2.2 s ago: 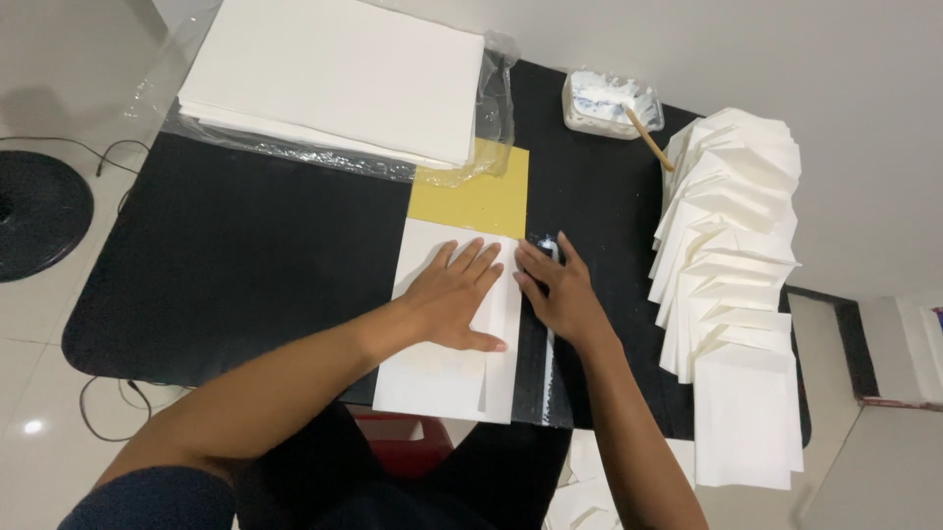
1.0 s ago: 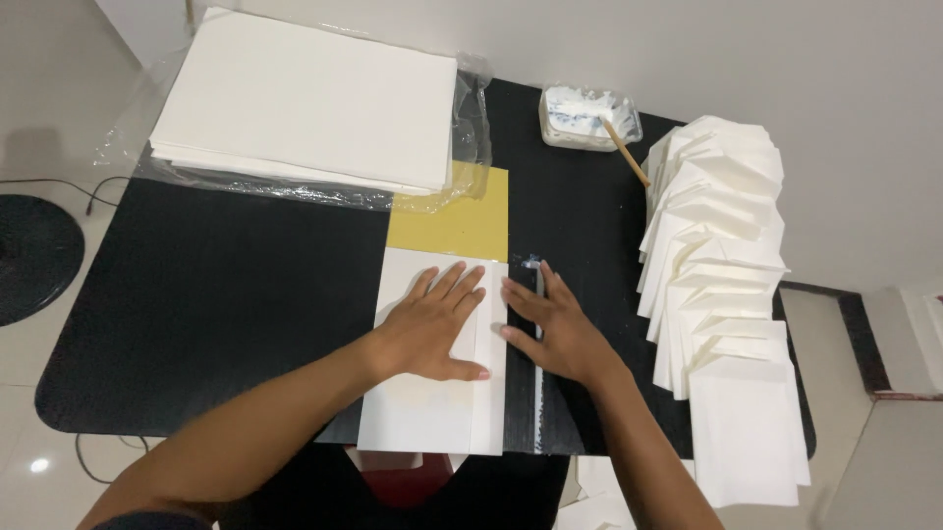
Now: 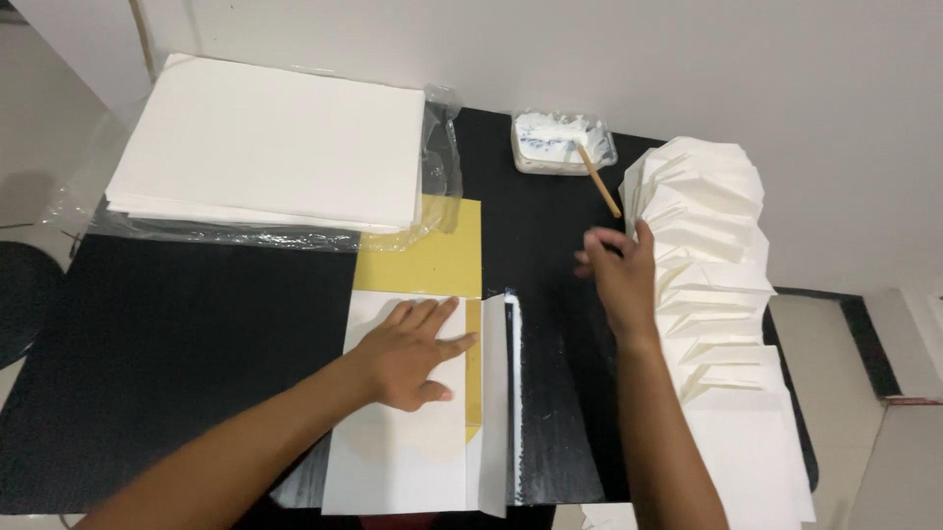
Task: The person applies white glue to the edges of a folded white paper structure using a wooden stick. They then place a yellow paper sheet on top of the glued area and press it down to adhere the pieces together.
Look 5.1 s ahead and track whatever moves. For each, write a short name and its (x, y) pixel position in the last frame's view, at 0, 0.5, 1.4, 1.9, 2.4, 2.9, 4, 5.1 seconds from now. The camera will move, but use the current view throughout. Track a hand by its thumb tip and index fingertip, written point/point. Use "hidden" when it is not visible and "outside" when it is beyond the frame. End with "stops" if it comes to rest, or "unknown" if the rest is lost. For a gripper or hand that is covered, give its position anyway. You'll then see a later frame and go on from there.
wooden glue stick: (598, 181) (619, 153) (660, 144) (673, 214) (621, 249) (629, 249) (616, 248) (616, 255)
folded white paper sheet: (417, 402) (425, 384) (428, 377) (424, 395) stops
left hand: (452, 394)/(474, 332) (452, 392)/(493, 358) (456, 398)/(494, 354) (457, 405)/(493, 354) (464, 407)/(494, 356) stops
right hand: (588, 237)/(639, 223) (634, 157)/(624, 152) (686, 147)/(674, 143) (751, 184)/(714, 192) (641, 234)/(621, 227) (648, 242)/(634, 235) (632, 240)/(617, 235) (637, 241)/(617, 240)

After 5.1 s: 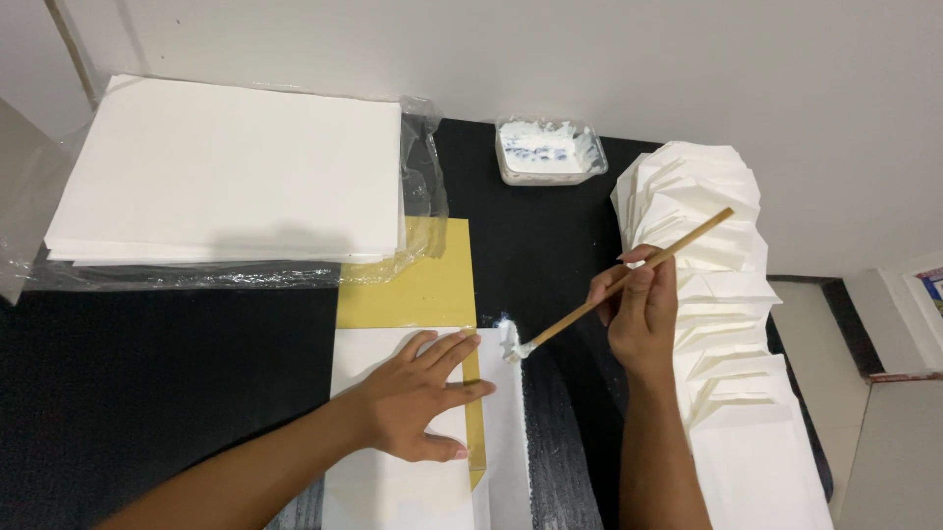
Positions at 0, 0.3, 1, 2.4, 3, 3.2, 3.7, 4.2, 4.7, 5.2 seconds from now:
wooden glue stick: (623, 281) (624, 274) (655, 344) (656, 364) (674, 414) (658, 420) (657, 418) (656, 415) (633, 414) (658, 414)
left hand: (468, 453)/(496, 389) (467, 450)/(495, 389) (464, 459)/(481, 391) (468, 469)/(483, 395) (461, 455)/(492, 390) (462, 453)/(492, 390) (462, 453)/(491, 386) (464, 453)/(484, 363) (464, 472)/(476, 366) (464, 453)/(480, 353)
right hand: (646, 266)/(624, 264) (646, 264)/(625, 263) (654, 343)/(636, 333) (633, 362)/(625, 355) (617, 395)/(616, 384) (609, 398)/(603, 394) (615, 411)/(604, 416) (612, 410)/(605, 417) (599, 393)/(583, 386) (615, 404)/(596, 408)

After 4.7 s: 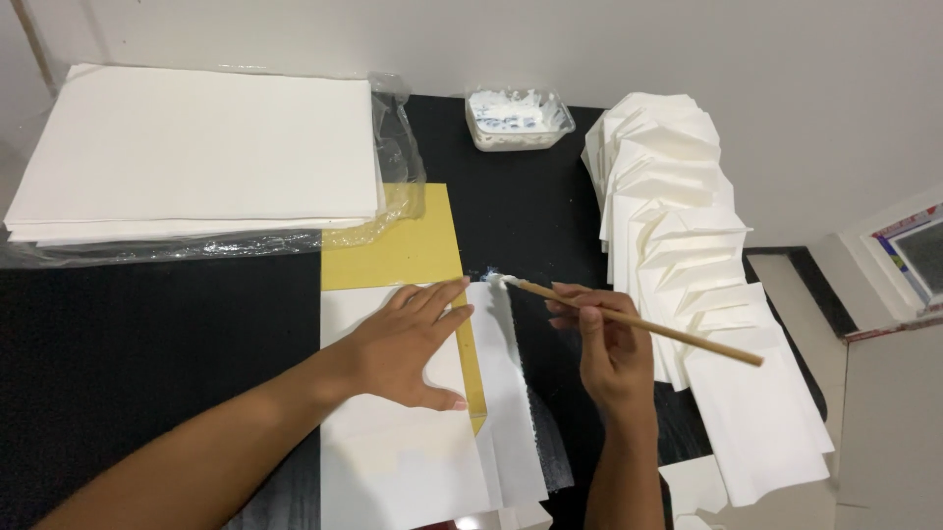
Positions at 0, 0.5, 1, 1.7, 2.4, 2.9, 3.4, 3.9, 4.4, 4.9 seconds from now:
wooden glue stick: (626, 319) (650, 313) (643, 312) (640, 323) (660, 356) (691, 371) (679, 370) (687, 403) (712, 402) (682, 413)
left hand: (466, 410)/(468, 312) (464, 402)/(470, 305) (465, 404)/(470, 307) (464, 403)/(470, 306) (463, 403)/(472, 309) (463, 404)/(469, 308) (462, 404)/(470, 310) (460, 405)/(470, 310) (460, 405)/(469, 310) (463, 434)/(473, 306)
right hand: (591, 303)/(575, 303) (608, 310)/(590, 321) (601, 315)/(587, 332) (607, 331)/(596, 349) (585, 350)/(586, 353) (615, 362)/(612, 360) (609, 392)/(601, 404) (588, 392)/(603, 395) (632, 404)/(635, 386) (588, 410)/(580, 414)

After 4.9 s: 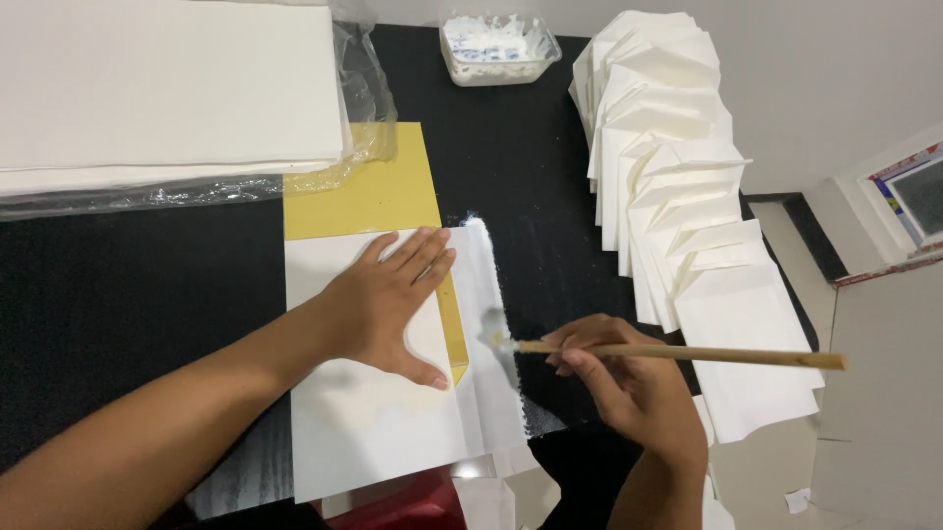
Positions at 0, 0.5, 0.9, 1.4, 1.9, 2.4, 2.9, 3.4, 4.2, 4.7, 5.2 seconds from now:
wooden glue stick: (670, 352) (708, 356) (691, 368) (667, 356) (677, 377) (711, 385) (687, 416) (682, 466) (715, 429) (708, 439) (723, 418)
left hand: (444, 385)/(452, 253) (446, 383)/(481, 346) (446, 383)/(475, 352) stops
right hand: (571, 352)/(562, 358) (596, 386)/(593, 389) (567, 356)/(582, 357) (571, 403)/(572, 398) (561, 377)/(562, 371) (592, 408)/(587, 399) (581, 379)/(576, 372) (586, 429)/(579, 422) (602, 389)/(600, 384) (586, 398)/(585, 392) (603, 432)/(591, 433)

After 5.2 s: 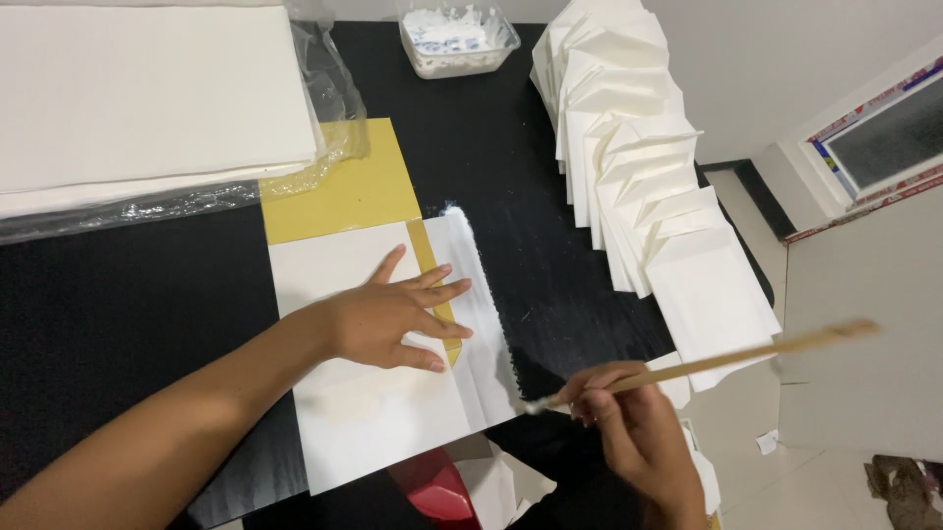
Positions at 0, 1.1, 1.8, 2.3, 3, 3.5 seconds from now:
wooden glue stick: (700, 365) (669, 371) (680, 330) (634, 278) (604, 228) (582, 171)
left hand: (442, 365)/(471, 338) (441, 365)/(469, 338) (442, 362)/(470, 337) (444, 362)/(473, 339) (454, 368)/(435, 250) (453, 369)/(434, 251)
right hand: (597, 392)/(586, 394) (566, 359)/(564, 354) (587, 366)/(574, 361) (556, 310)/(552, 310) (531, 261)/(532, 261) (511, 207)/(513, 207)

